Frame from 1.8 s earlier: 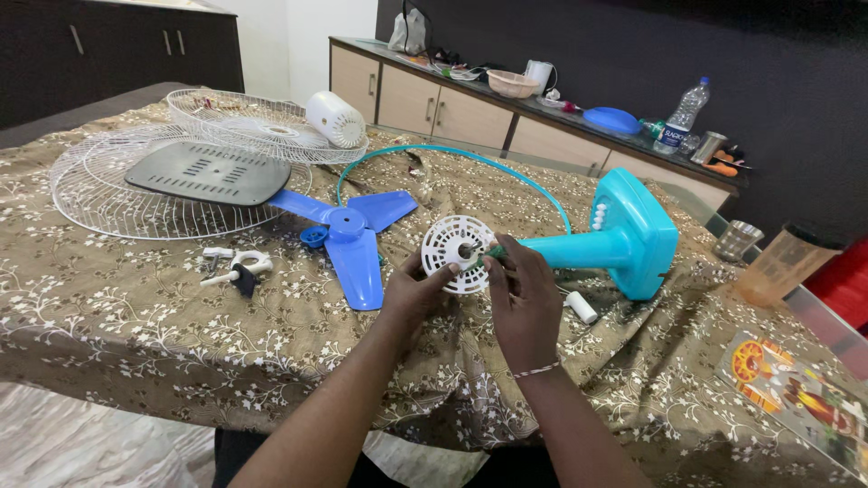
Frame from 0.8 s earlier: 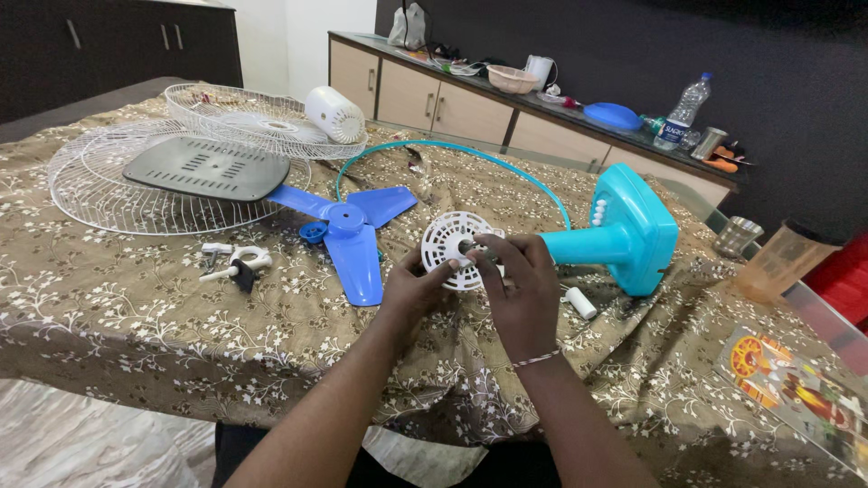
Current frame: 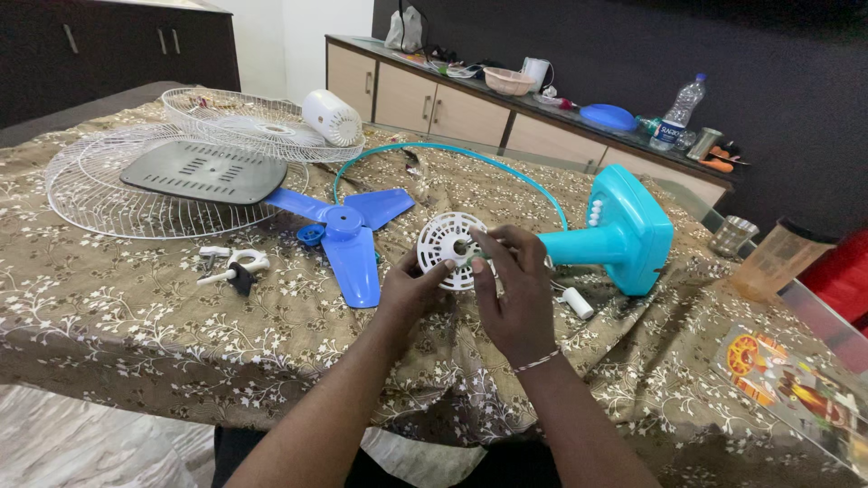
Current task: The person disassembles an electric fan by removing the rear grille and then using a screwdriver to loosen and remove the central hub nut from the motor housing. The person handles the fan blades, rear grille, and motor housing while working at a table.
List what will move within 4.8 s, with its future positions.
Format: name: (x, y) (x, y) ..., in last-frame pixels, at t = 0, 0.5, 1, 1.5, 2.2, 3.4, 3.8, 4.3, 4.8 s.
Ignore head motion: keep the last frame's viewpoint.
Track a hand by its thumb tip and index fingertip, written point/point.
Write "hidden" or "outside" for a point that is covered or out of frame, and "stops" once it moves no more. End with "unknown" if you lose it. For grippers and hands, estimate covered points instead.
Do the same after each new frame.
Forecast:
green-handled screwdriver: (475, 258) (476, 260) hidden hidden hidden hidden hidden (485, 266) (492, 271)
right hand: (478, 263)/(475, 235) (478, 269)/(477, 230) (465, 267)/(461, 238) (480, 266)/(471, 231) (478, 280)/(462, 237) (471, 271)/(467, 244) (471, 268)/(470, 240) (485, 269)/(487, 243) (501, 277)/(501, 249)

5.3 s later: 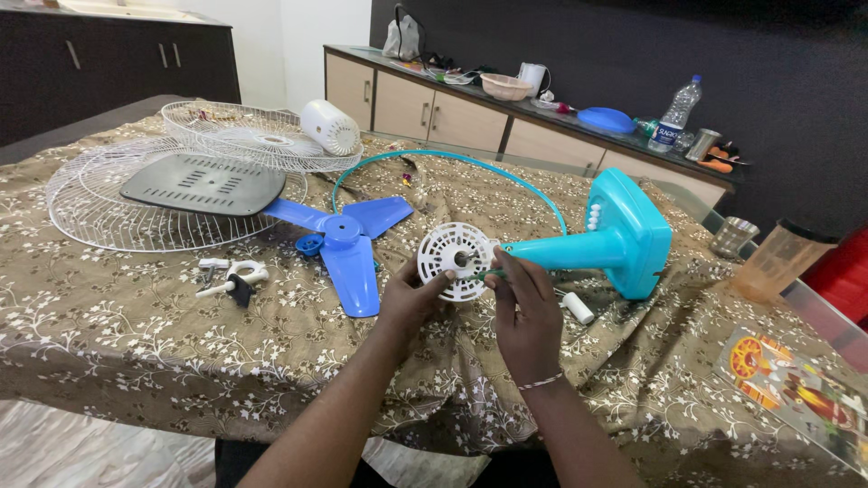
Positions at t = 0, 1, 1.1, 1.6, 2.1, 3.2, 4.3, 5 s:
white fan motor housing on teal stand: (454, 262) (453, 257) (454, 259) (454, 257) (453, 260) (463, 278) stops
green-handled screwdriver: (486, 275) (485, 264) (486, 265) (547, 280) (510, 307) hidden hidden hidden
black fan part with white stem: (231, 287) (231, 287) (231, 287) (231, 287) (231, 287) (231, 287) (234, 288) (251, 294)
left hand: (451, 276)/(442, 258) (449, 270)/(442, 261) (447, 271)/(441, 259) (448, 273)/(436, 256) (445, 273)/(435, 258) (460, 298)/(443, 271) (227, 293)/(177, 275) (207, 289)/(201, 282)
right hand: (496, 277)/(496, 248) (468, 268)/(482, 257) (469, 266)/(483, 256) (569, 272)/(575, 274) (496, 310)/(503, 302) (481, 287)/(479, 278) stops

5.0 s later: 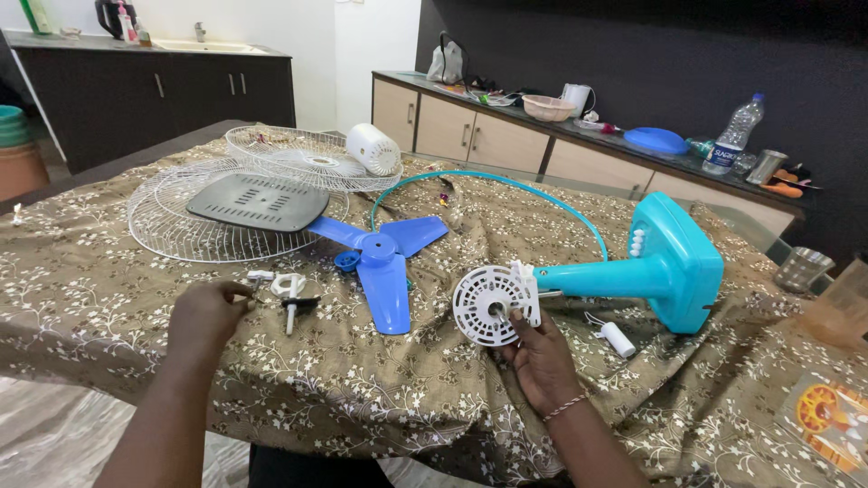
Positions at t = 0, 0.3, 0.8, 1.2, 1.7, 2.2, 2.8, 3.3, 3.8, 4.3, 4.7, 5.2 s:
long thin metal screw: hidden (252, 301) (243, 291) (236, 297) (249, 289) (252, 268) (305, 243) (309, 240) (410, 254) (479, 313) (482, 303) (485, 296)
left hand: (255, 302)/(250, 295) (242, 291)/(252, 292) (235, 291)/(241, 291) (239, 297)/(242, 291) (246, 294)/(243, 293) (236, 274)/(243, 269) (288, 256)/(298, 252) (302, 247)/(299, 246) (407, 264)/(401, 257) (475, 316)/(468, 304) (478, 304)/(469, 300) (485, 306)/(476, 301)

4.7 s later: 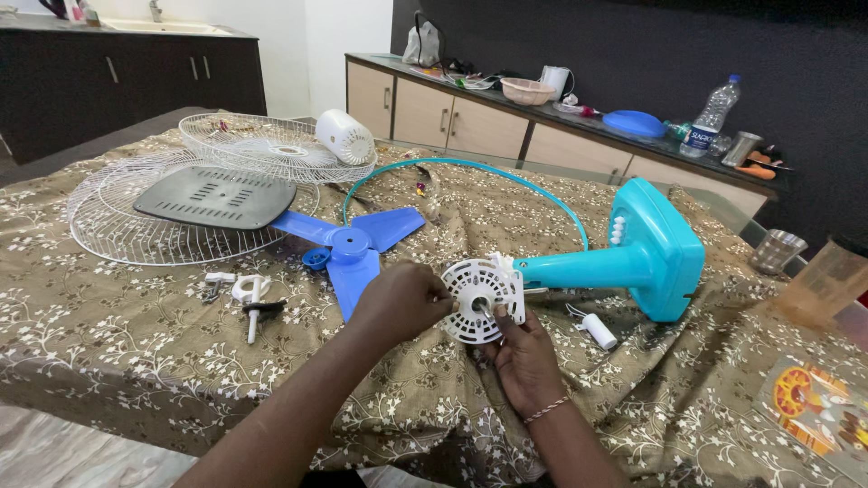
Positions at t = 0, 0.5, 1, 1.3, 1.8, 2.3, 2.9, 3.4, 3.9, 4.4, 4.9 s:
white fan motor housing on teal stand: (481, 301) (484, 300) (484, 302) (486, 302) (486, 300) (487, 298) (484, 297) (476, 293) (470, 290) stops
green-handled screwdriver: hidden hidden hidden hidden hidden hidden hidden (528, 338) (575, 324) (499, 272) (486, 283)
left hand: (452, 305)/(443, 301) (460, 306)/(451, 301) (457, 310)/(448, 309) (464, 306)/(449, 300) (466, 303)/(453, 271) (471, 301)/(459, 267) (474, 314)/(457, 269) (459, 306)/(447, 272) stops
right hand: (500, 312)/(497, 300) (502, 311)/(500, 297) (499, 310)/(498, 299) (504, 312)/(502, 299) (508, 311)/(504, 298) (510, 309)/(505, 297) (506, 308)/(501, 296) (548, 318)/(552, 319) (557, 316)/(564, 313) (499, 277)/(507, 261) (488, 281)/(497, 268)

